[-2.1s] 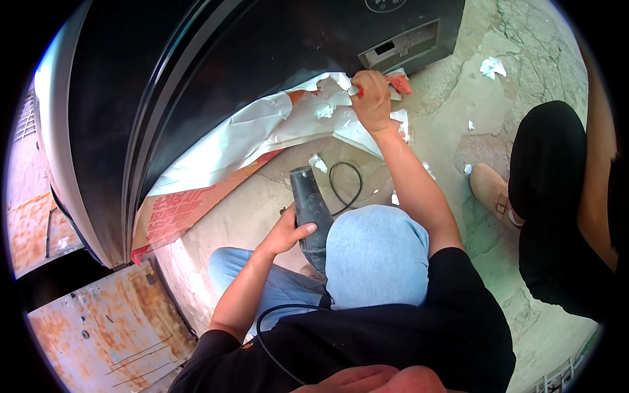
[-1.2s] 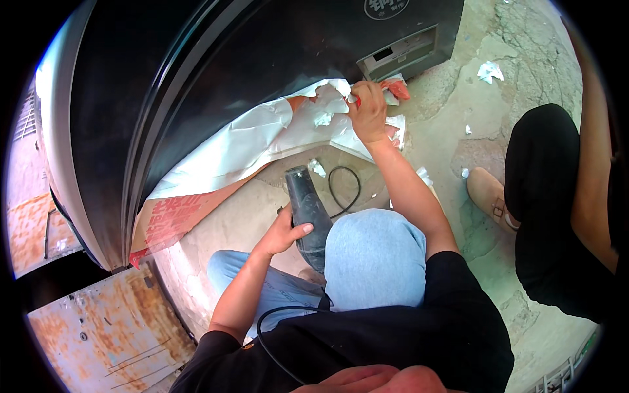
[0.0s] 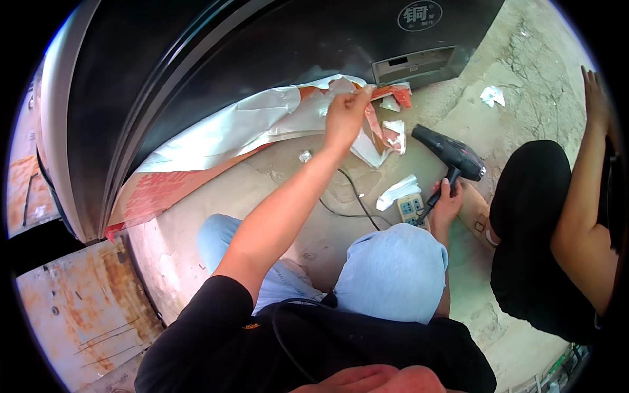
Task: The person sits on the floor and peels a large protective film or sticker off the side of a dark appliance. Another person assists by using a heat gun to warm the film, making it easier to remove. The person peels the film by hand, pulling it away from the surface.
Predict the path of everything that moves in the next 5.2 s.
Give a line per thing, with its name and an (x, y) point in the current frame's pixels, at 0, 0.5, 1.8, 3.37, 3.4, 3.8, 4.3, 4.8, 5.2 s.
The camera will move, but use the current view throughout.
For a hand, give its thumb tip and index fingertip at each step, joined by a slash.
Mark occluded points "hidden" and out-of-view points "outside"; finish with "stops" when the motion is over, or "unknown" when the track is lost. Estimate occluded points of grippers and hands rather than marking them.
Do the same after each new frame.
left hand: (365, 90)/(362, 103) (347, 89)/(345, 108) (342, 101)/(335, 116) (342, 99)/(335, 115) (342, 99)/(335, 115) (342, 99)/(336, 115) (344, 99)/(337, 114) (358, 87)/(349, 94) (350, 84)/(343, 83)
right hand: (445, 181)/(448, 178) (386, 99)/(374, 104) (361, 91)/(368, 89) (358, 89)/(362, 89) (359, 90)/(362, 90) (358, 90)/(363, 87) (360, 93)/(363, 90) stops

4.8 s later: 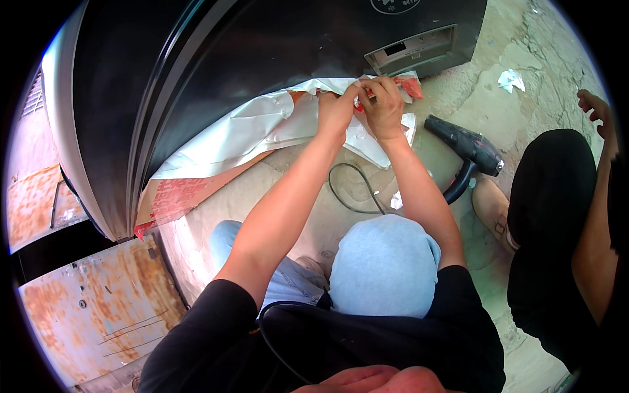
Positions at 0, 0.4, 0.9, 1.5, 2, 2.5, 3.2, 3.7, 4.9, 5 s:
right hand: (361, 89)/(364, 85) (363, 88)/(367, 87) (374, 82)/(370, 86) (368, 90)/(367, 94) (366, 91)/(366, 98) (367, 93)/(367, 96) (401, 88)/(406, 86) (396, 96)/(399, 93) (412, 82)/(414, 85) (411, 83)/(414, 85)

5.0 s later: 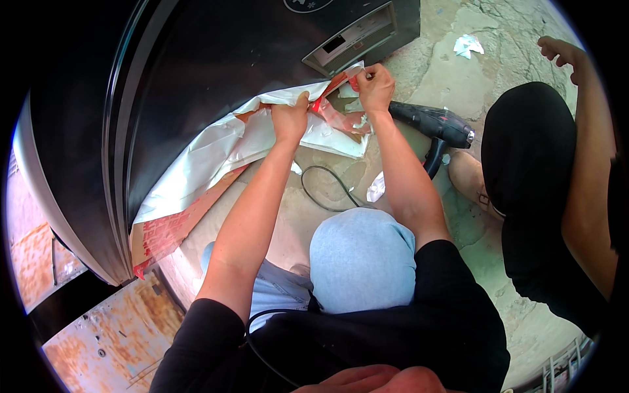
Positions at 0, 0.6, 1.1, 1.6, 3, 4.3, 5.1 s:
left hand: (307, 94)/(300, 93) (307, 95)/(300, 93) (308, 95)/(299, 95) (308, 96)/(299, 92) (306, 93)/(301, 93) (305, 93)/(311, 100) (309, 92)/(313, 94)
right hand: (364, 72)/(367, 73) (365, 72)/(370, 70) (363, 72)/(365, 69) (363, 76)/(365, 74) (349, 104)/(351, 102) (300, 142)/(305, 114) (369, 63)/(365, 64)

